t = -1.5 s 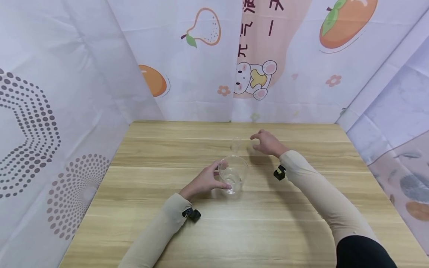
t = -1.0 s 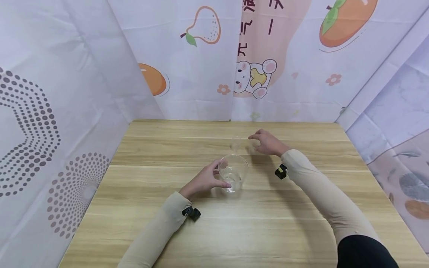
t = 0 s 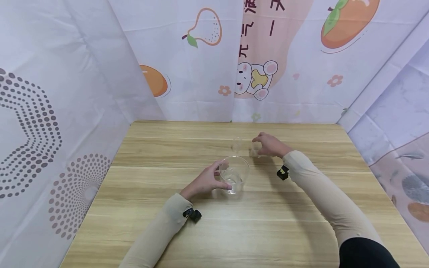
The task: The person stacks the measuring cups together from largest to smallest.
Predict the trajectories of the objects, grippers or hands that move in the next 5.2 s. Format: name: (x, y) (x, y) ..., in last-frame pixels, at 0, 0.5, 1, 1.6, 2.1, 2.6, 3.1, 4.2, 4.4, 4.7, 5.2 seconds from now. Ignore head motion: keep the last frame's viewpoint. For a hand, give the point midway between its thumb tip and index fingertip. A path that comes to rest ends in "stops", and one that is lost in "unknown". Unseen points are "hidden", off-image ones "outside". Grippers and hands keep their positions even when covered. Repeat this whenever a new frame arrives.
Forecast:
small clear measuring cup: (255, 147) (256, 149) (255, 148) (255, 146) (255, 144) (254, 143) (254, 142) (252, 140) (251, 140) (250, 140) (247, 141)
right hand: (255, 148) (255, 148) (253, 147) (253, 144) (252, 143) (252, 141) (252, 139) (249, 137) (249, 137) (247, 138) (244, 140)

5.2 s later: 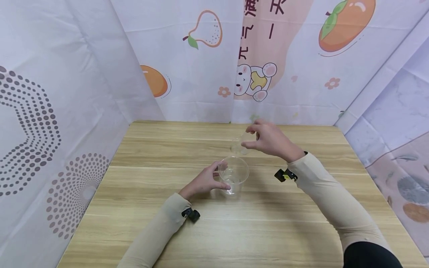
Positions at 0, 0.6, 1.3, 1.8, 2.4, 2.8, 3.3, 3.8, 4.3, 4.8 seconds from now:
small clear measuring cup: (247, 141) (242, 147) (238, 156) (236, 160) (233, 166) (232, 170) (232, 173) (231, 175) stops
right hand: (244, 140) (238, 145) (232, 156) (231, 160) (228, 166) (227, 170) (227, 173) (228, 176) (226, 177) (223, 177)

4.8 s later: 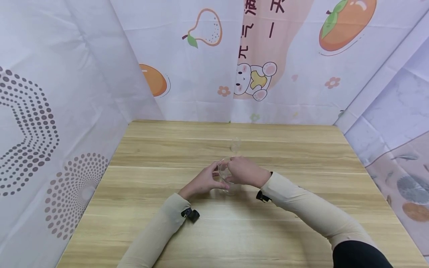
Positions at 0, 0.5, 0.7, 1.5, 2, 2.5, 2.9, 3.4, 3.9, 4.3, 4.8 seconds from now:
right hand: (223, 177) (222, 177) (222, 177) (224, 170) (225, 166) (224, 163) (225, 160) (226, 154) (229, 149) (233, 146) (235, 145)

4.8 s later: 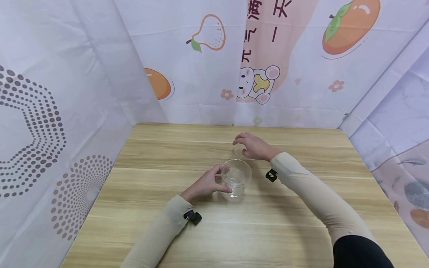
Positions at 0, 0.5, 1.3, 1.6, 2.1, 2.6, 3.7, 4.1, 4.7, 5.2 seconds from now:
smallest clear measuring cup: (239, 149) (239, 149) (239, 149) (240, 150) (242, 151) (243, 152) (245, 150) (246, 149) (245, 147) (247, 145)

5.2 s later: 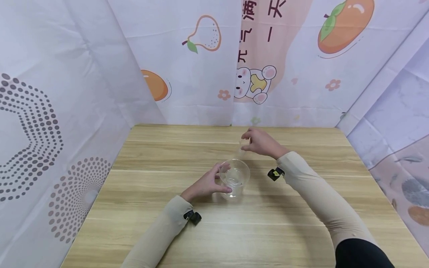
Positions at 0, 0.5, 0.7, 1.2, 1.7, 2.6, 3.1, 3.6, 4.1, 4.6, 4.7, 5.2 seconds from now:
smallest clear measuring cup: (244, 145) (243, 144) (243, 144) (242, 143) (241, 144) (239, 146) (239, 148) (238, 153) (236, 160) (234, 166) (234, 167) (233, 171)
right hand: (240, 145) (239, 144) (239, 144) (238, 144) (236, 144) (235, 146) (234, 149) (233, 154) (232, 161) (230, 166) (230, 167) (228, 171)

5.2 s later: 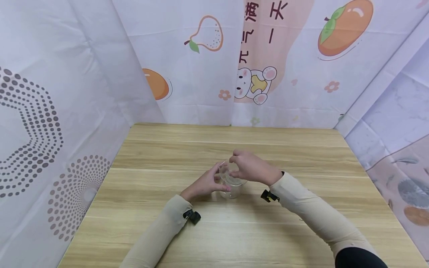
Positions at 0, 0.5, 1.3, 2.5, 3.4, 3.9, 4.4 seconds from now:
smallest clear measuring cup: (233, 170) (233, 173) (230, 176) (230, 179) (233, 183) stops
right hand: (229, 171) (230, 174) (227, 178) (224, 180) (223, 173) (224, 168) (231, 162)

